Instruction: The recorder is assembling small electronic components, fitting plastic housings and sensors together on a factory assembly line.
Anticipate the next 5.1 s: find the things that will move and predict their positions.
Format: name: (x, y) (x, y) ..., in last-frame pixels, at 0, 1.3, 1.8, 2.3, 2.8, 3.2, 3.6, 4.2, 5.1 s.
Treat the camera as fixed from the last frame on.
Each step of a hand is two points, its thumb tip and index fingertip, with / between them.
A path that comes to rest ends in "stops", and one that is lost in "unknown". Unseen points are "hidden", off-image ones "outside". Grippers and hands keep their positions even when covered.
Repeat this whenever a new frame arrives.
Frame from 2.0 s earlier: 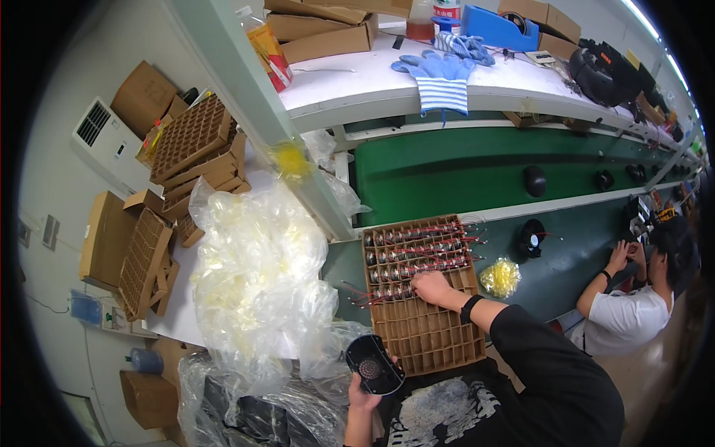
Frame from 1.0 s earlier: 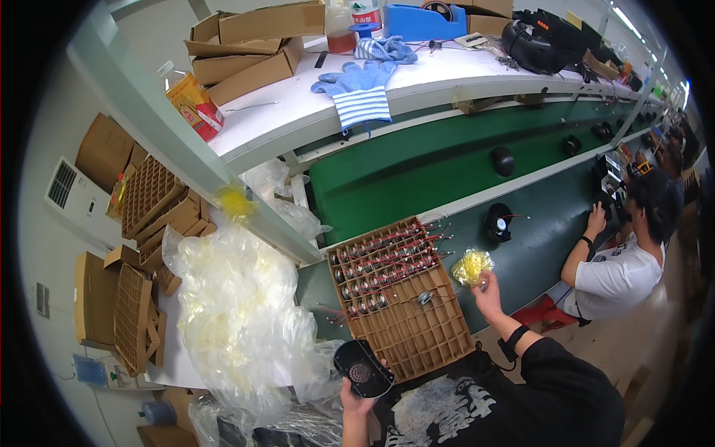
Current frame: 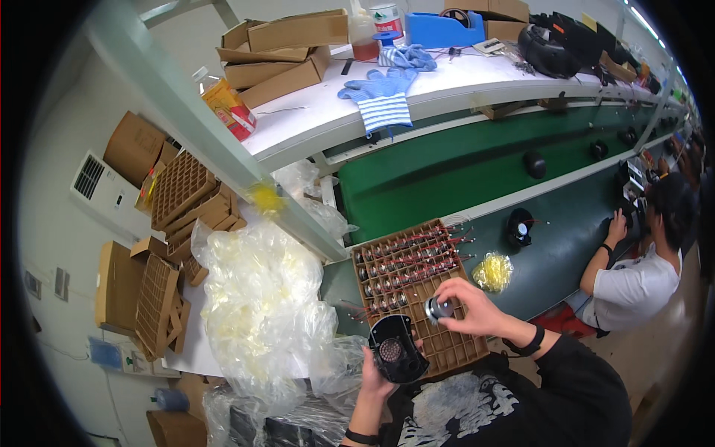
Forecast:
black housing half with grille: (397, 349) (422, 340) (422, 342) (425, 342) (475, 331) (558, 251) (563, 244) stops
small speaker with red wires: (438, 308) (416, 341) (416, 342) (423, 339) (468, 330) (555, 249) (566, 246) stops
pile of empty clear plastic bags: (268, 302) (268, 302) (268, 302) (268, 302) (268, 302) (268, 302) (268, 302) (260, 298) (250, 271)
left hand: (360, 345)/(402, 328) (387, 334)/(415, 325) (386, 335)/(413, 325) (388, 331)/(415, 323) (431, 320)/(462, 324) (453, 320)/(463, 319) (387, 350)/(386, 346) (329, 351)/(299, 344) (279, 321)/(247, 307)
right hand: (444, 320)/(442, 301) (423, 354)/(419, 338) (422, 355)/(418, 339) (426, 353)/(421, 337) (483, 312)/(476, 307) (565, 263)/(564, 263) (561, 268)/(557, 271) (473, 333)/(472, 331) (413, 360)/(414, 356)

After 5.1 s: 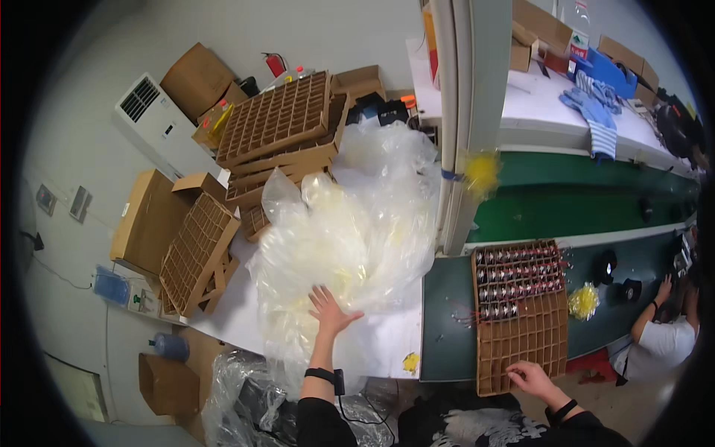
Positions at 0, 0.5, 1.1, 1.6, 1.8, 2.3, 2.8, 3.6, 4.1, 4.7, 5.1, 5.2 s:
pile of empty clear plastic bags: (335, 246) (327, 229) (321, 239) (293, 249) stops
left hand: (355, 309)/(318, 286) (304, 265)/(295, 263) (272, 256)/(264, 255) (282, 394)/(272, 385) outside outside outside outside outside outside outside outside
right hand: (512, 374)/(511, 370) (486, 385)/(488, 381) (436, 400)/(438, 394) (457, 419)/(456, 417) (460, 427)/(459, 426) (449, 446)/(454, 445) outside outside outside (373, 422)/(387, 420) outside outside

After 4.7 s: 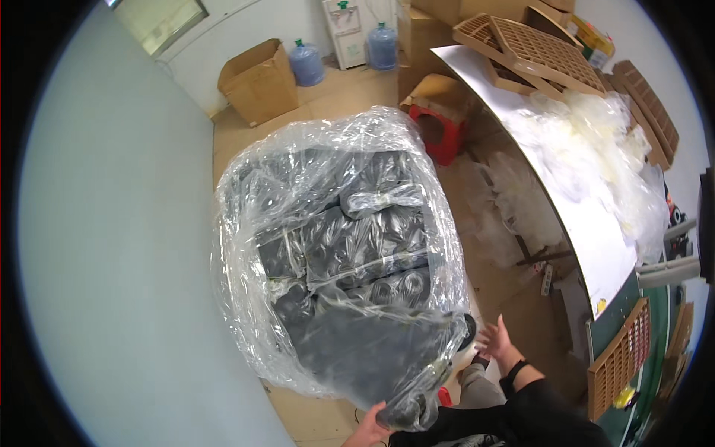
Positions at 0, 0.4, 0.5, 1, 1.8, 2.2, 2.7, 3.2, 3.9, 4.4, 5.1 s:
clear bag of black housings: (380, 355) (416, 393) (416, 389) (411, 387) (613, 261) (681, 227) (630, 241) (646, 251) (631, 241) (644, 245) (639, 242)
left hand: (385, 402)/(398, 403) (386, 431)/(402, 432) (377, 430)/(391, 431) (329, 412)/(334, 406) unknown
right hand: (496, 317)/(483, 326) (452, 349)/(455, 355) (449, 360)/(447, 365) (439, 368)/(424, 372) (653, 229)/(637, 207) (693, 240)/(690, 223) (633, 276)/(633, 276) (601, 362)/(602, 347) (609, 390)/(608, 375) (617, 320)/(622, 303) (618, 292)/(615, 283)

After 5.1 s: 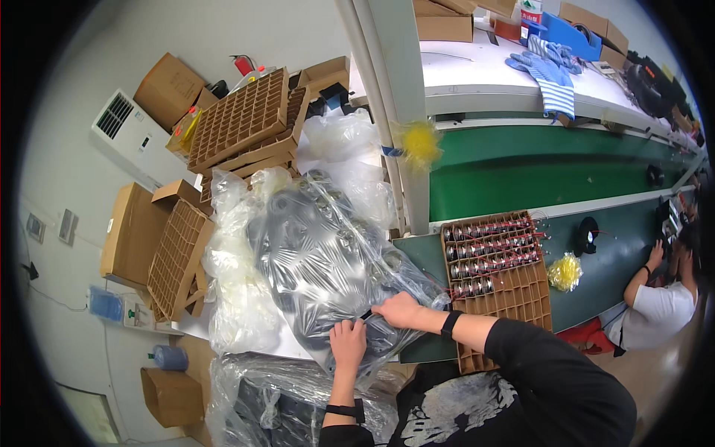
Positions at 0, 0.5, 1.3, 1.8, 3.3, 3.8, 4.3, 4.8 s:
clear bag of black housings: (337, 274) (340, 270) (342, 269) (336, 267) (338, 272) (333, 270) (335, 266) (334, 259)
black housing half with grille: hidden hidden (381, 329) (381, 329) (379, 329) (370, 335) (370, 332) (372, 346)
left hand: (363, 325)/(360, 323) (375, 326)/(370, 322) (343, 304)/(336, 305) (334, 293)/(328, 294) (395, 339)/(381, 325) (395, 344)/(375, 330) (396, 335)/(374, 326) (362, 355)/(349, 342)
right hand: (388, 316)/(377, 312) (381, 328)/(376, 319) (407, 348)/(407, 339) (451, 365)/(456, 357) (426, 352)/(416, 341) (426, 349)/(410, 323) (412, 335)/(396, 311) (414, 326)/(406, 302)

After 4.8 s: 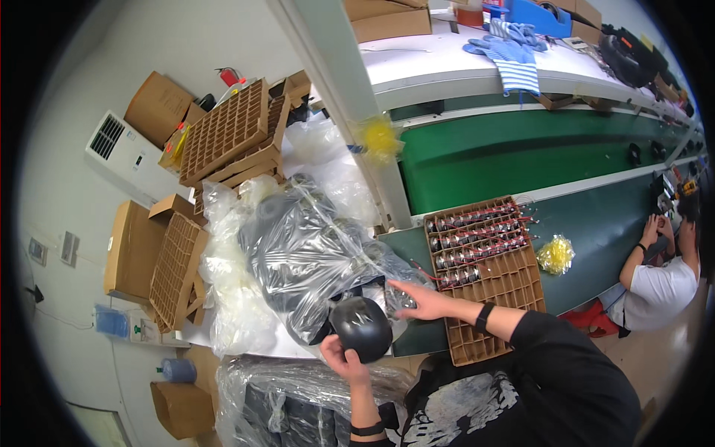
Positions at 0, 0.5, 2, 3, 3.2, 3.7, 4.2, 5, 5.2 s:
black housing half with grille: (355, 339) (444, 329) (519, 309) (493, 304) (480, 307) (439, 303) (463, 318) (447, 351) (433, 354)
black domed housing cover: (363, 324) (508, 312) (585, 267) (539, 165) (555, 152) stops
left hand: (346, 348)/(333, 336) (452, 357)/(436, 337) (494, 279)/(506, 279) (447, 290)/(472, 296) (442, 288)/(466, 293) (400, 294)/(424, 296) (427, 317)/(440, 326) (409, 349)/(448, 328) (397, 354)/(431, 332)
right hand: (398, 318)/(389, 295) (480, 319)/(477, 311) (548, 307)/(525, 263) (542, 176)/(536, 185) (524, 246)/(509, 234) (564, 243)/(562, 246) (553, 245)/(567, 227) (471, 337)/(462, 313) (478, 280)/(474, 270)

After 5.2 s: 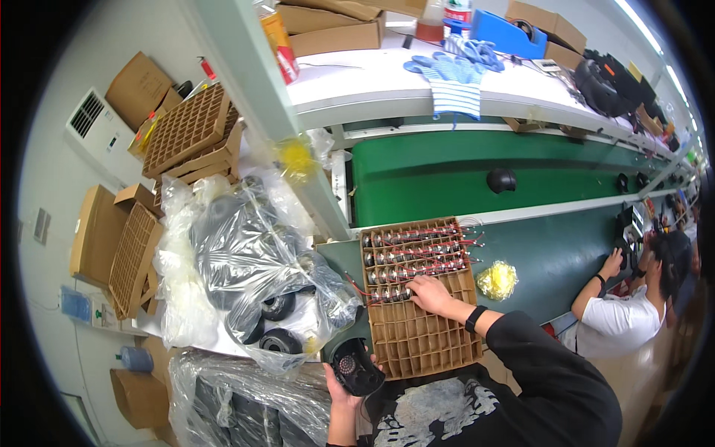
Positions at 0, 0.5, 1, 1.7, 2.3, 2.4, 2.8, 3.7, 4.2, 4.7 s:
black housing half with grille: (355, 368) (360, 371) (367, 362) (397, 345) (422, 336) (423, 337) (426, 338) (468, 317) (547, 270) (552, 276)
small speaker with red wires: (406, 293) (406, 290) (440, 303) (442, 311) (423, 335) (422, 336) (427, 337) (465, 316) (550, 270) (556, 276)
left hand: (320, 363)/(356, 346) (326, 368)/(362, 353) (332, 356)/(368, 345) (359, 330)/(403, 326) (381, 323)/(412, 319) (384, 323)/(415, 319) (387, 321)/(421, 321) (396, 313)/(413, 310) (276, 335)/(262, 336) (274, 337)/(263, 335)
right hand: (412, 299)/(408, 288) (407, 294)/(407, 290) (446, 302)/(448, 300) (440, 324)/(435, 307) (423, 348)/(416, 329) (425, 347)/(417, 329) (429, 349)/(420, 331) (489, 300)/(484, 296) (550, 283)/(546, 284) (544, 295)/(544, 293)

